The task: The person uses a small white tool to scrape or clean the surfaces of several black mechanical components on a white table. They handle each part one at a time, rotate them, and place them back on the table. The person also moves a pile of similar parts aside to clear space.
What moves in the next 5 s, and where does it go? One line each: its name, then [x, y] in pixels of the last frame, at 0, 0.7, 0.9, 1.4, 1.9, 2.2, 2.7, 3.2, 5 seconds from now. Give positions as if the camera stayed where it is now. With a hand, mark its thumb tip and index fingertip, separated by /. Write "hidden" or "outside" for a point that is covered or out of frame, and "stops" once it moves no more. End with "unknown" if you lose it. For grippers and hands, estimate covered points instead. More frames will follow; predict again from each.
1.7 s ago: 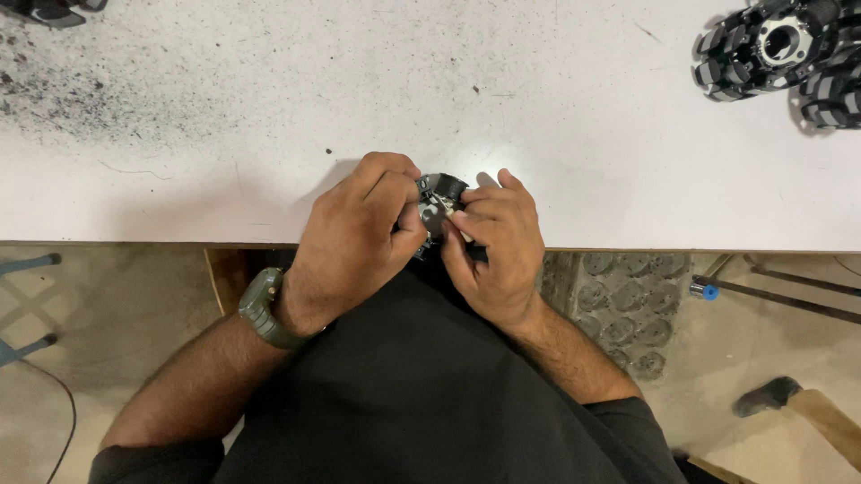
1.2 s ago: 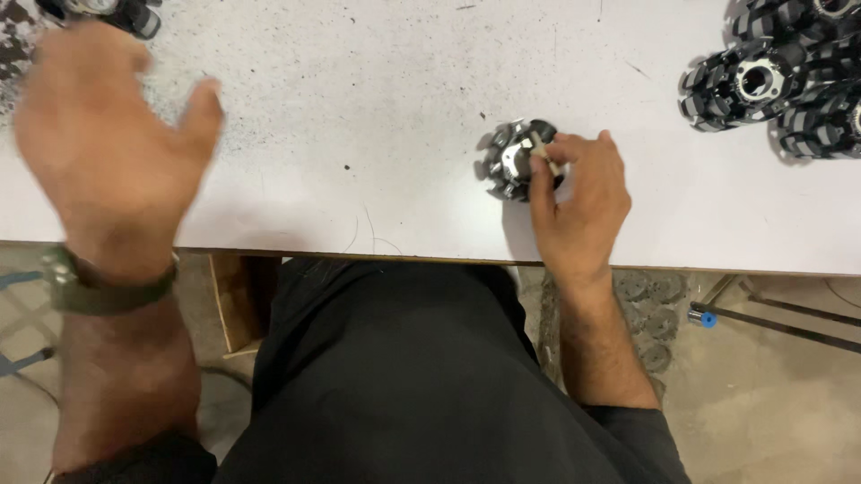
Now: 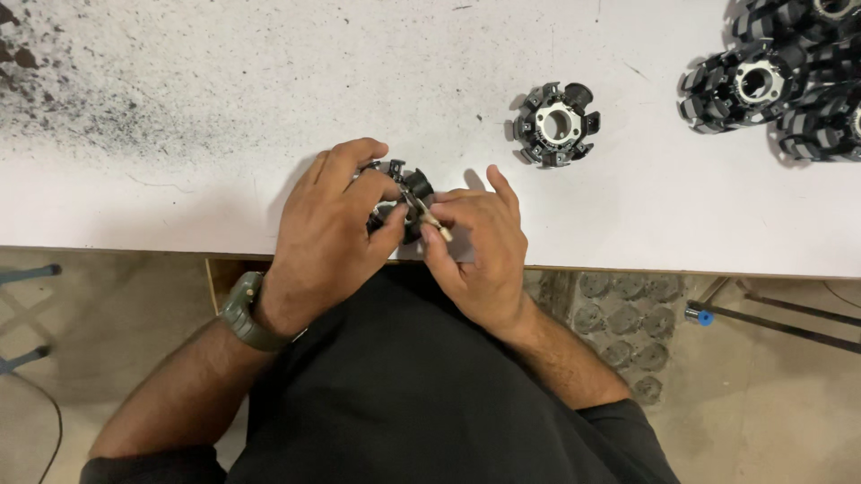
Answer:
small blade tool with white taped handle: [432, 221] [419, 206] [420, 204] [429, 200] [400, 193] [429, 206] [432, 202] [428, 204] [559, 142]
black stator core with metal hub: [393, 202] [385, 196] [385, 194] [394, 192] [389, 195] [376, 203] [389, 202] [392, 205] [543, 151]
left hand: [398, 210]/[388, 193] [383, 201]/[377, 187] [394, 204]/[388, 191] [393, 190]/[385, 191] [385, 192]/[378, 193] [353, 194]/[335, 183] [372, 191]/[363, 171] [385, 189]/[381, 172] [214, 94]/outside
right hand: [429, 228]/[440, 213] [408, 207]/[409, 188] [408, 200]/[411, 186] [420, 199]/[423, 184] [408, 205]/[404, 190] [419, 200]/[425, 190] [421, 197]/[429, 192] [421, 205]/[425, 196] [551, 143]/[564, 144]

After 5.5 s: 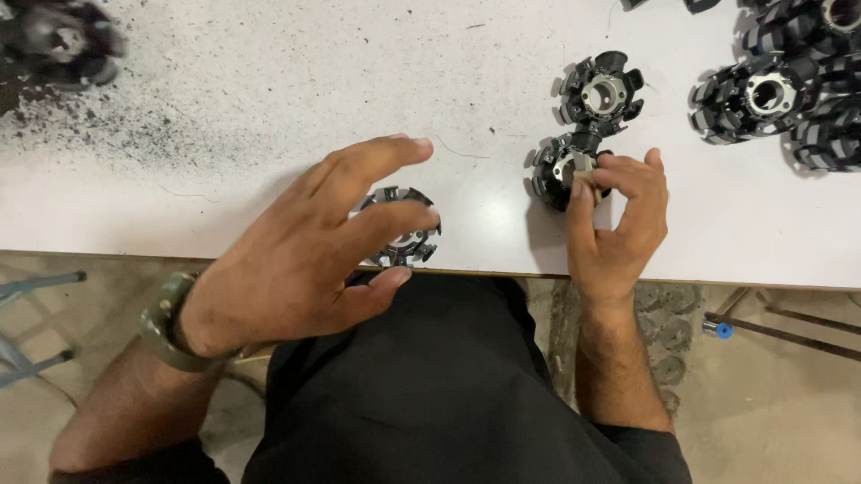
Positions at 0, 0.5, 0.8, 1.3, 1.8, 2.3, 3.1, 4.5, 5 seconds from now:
small blade tool with white taped handle: [585, 173] [446, 224] [440, 233] [437, 227] [441, 226] [441, 229] [443, 225] [422, 212] [560, 171]
black stator core with metal hub: [397, 229] [407, 217] [405, 221] [405, 220] [410, 217] [404, 223] [402, 222] [420, 225] [543, 181]
black stator core with metal hub: [59, 43] [59, 43] [59, 43] [59, 43] [59, 43] [59, 43] [59, 43] [59, 43] [472, 14]
left hand: [401, 274]/[426, 216] [406, 223]/[395, 212] [404, 222]/[399, 207] [412, 221]/[401, 212] [405, 215]/[398, 212] [394, 221]/[382, 195] [384, 210]/[382, 199] [397, 232]/[393, 217] [484, 88]/outside
right hand: [583, 183]/[596, 179] [434, 226]/[442, 213] [428, 230]/[434, 215] [426, 226]/[429, 213] [428, 225]/[432, 212] [428, 227]/[434, 215] [430, 221]/[437, 214] [422, 223]/[426, 217] [552, 171]/[562, 167]

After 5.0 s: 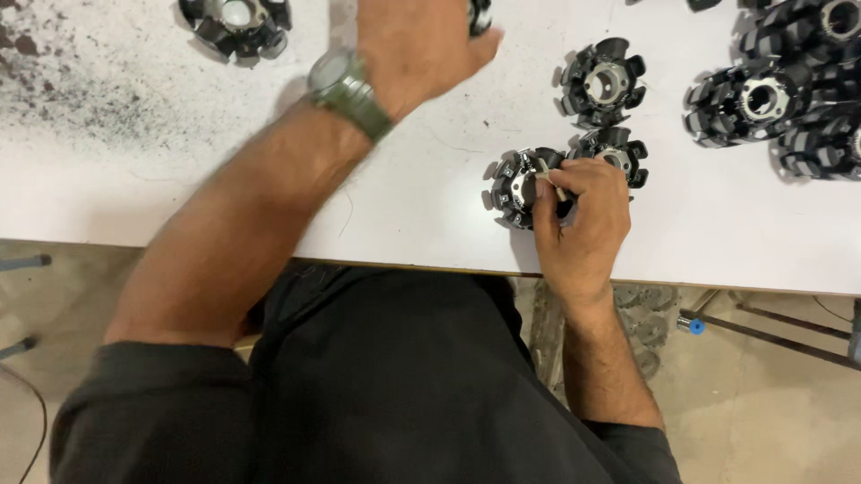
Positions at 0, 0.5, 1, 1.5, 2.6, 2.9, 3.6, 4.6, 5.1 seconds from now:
small blade tool with white taped handle: [552, 181] [598, 182] [459, 222] [460, 231] [461, 225] [450, 229] [469, 235] [471, 214] [461, 231]
black stator core with metal hub: [533, 188] [579, 183] stops
black stator core with metal hub: [468, 13] [426, 229] [412, 215] [418, 218] [423, 212] [421, 211] [416, 230] [423, 223] [430, 226]
left hand: [476, 88]/outside [457, 299]/[491, 245] [408, 226]/[402, 212] [428, 230]/[419, 204] [424, 212]/[417, 208] [420, 209]/[416, 205] [404, 234]/[389, 220] [408, 223]/[419, 209] [420, 214]/[420, 200]
right hand: [543, 180]/[555, 178] [592, 187]/[606, 183] [451, 222]/[459, 214] [451, 232]/[458, 222] [450, 223]/[459, 211] [441, 224]/[447, 215] [458, 235]/[469, 230] [456, 214]/[468, 206] [447, 231]/[454, 224]

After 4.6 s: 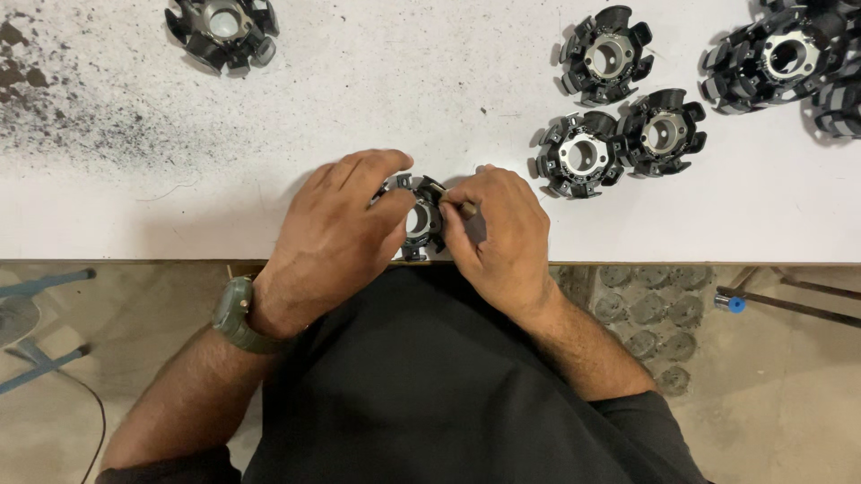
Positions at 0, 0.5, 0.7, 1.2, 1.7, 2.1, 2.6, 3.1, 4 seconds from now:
small blade tool with white taped handle: [460, 203] [451, 223] [445, 221] [424, 216] [420, 212] [490, 165] [494, 196] [448, 218] [441, 229]
black stator core with metal hub: [412, 216] [420, 219] [420, 220] [419, 217] [419, 217] [484, 151] [498, 126] stops
black stator core with metal hub: [222, 27] [222, 27] [222, 27] [222, 27] [222, 27] [216, 46] [384, 178] [398, 223] [398, 214]
left hand: [394, 218]/[403, 202] [405, 207]/[403, 193] [396, 211]/[396, 198] [390, 216]/[383, 206] [382, 220]/[382, 210] [275, 83]/[188, 13] [391, 223]/[385, 98] [397, 225]/[377, 223] [403, 216]/[396, 200]
right hand: [445, 204]/[455, 195] [437, 223]/[443, 215] [437, 222]/[443, 214] [423, 227]/[429, 220] [421, 219]/[420, 217] [484, 172]/[487, 167] [492, 205]/[501, 196] [441, 220]/[444, 212] [433, 226]/[435, 217]

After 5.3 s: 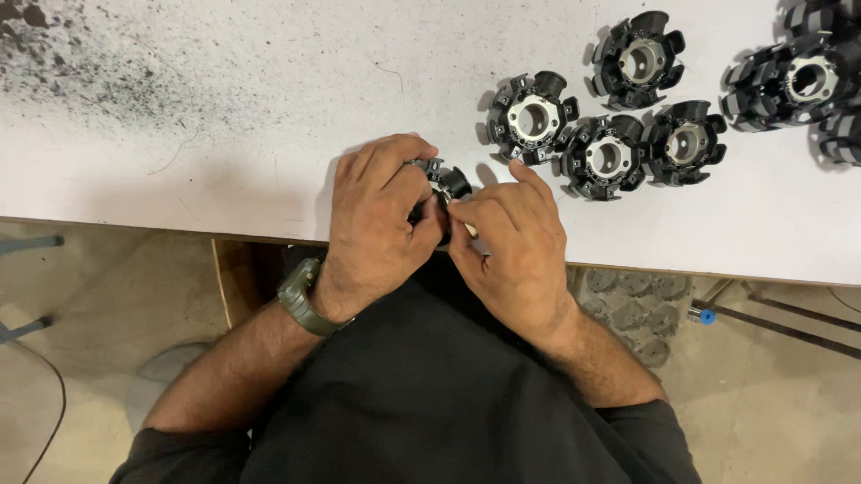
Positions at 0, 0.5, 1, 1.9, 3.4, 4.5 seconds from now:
small blade tool with white taped handle: [463, 222] [477, 210] [478, 207] [463, 222] [542, 233] [542, 233]
black stator core with metal hub: [639, 62] [639, 62] [639, 62] [639, 62] [639, 62] [697, 95]
black stator core with metal hub: [683, 142] [683, 142] [683, 142] [683, 142] [683, 142] [734, 185]
black stator core with metal hub: [605, 157] [605, 157] [605, 157] [605, 157] [605, 157] [779, 183]
black stator core with metal hub: [531, 118] [531, 118] [531, 118] [531, 118] [531, 118] [731, 85]
black stator core with metal hub: [430, 202] [434, 203] [438, 207] [441, 211] [527, 118] [709, 76]
left hand: [432, 200]/[425, 197] [433, 192]/[427, 174] [436, 183]/[440, 175] [439, 200]/[438, 187] [545, 198]/[574, 68] [742, 138]/outside
right hand: [458, 218]/[459, 208] [472, 209]/[484, 198] [483, 210]/[494, 199] [468, 226]/[478, 214] [581, 227]/[611, 216] [690, 204]/[755, 194]

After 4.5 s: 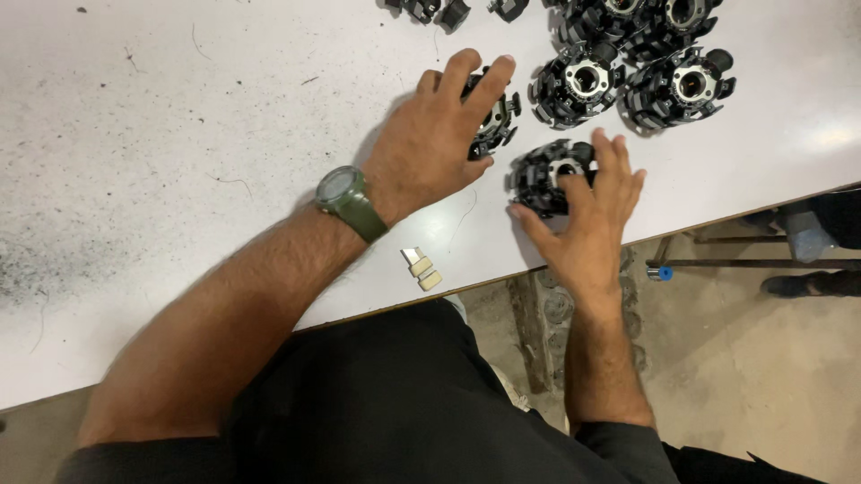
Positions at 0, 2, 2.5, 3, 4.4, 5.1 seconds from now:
small blade tool with white taped handle: [422, 269] outside [308, 317] [398, 253] [350, 259] [349, 257]
black stator core with metal hub: [546, 183] [611, 115] [611, 115] [611, 115] hidden hidden
black stator core with metal hub: [562, 175] [640, 101] stops
black stator core with metal hub: [484, 110] [528, 15] [528, 15] [528, 15] [528, 15] hidden
black stator core with metal hub: hidden outside outside [284, 276] [296, 248] [293, 242]
left hand: [500, 158]/[530, 36] outside outside [305, 323]/[275, 243] [301, 254]/[284, 243] [301, 252]/[289, 242]
right hand: [516, 209]/[556, 186] outside [262, 349]/[267, 332] [379, 271]/[395, 253] [328, 259]/[332, 244] [319, 250]/[318, 238]

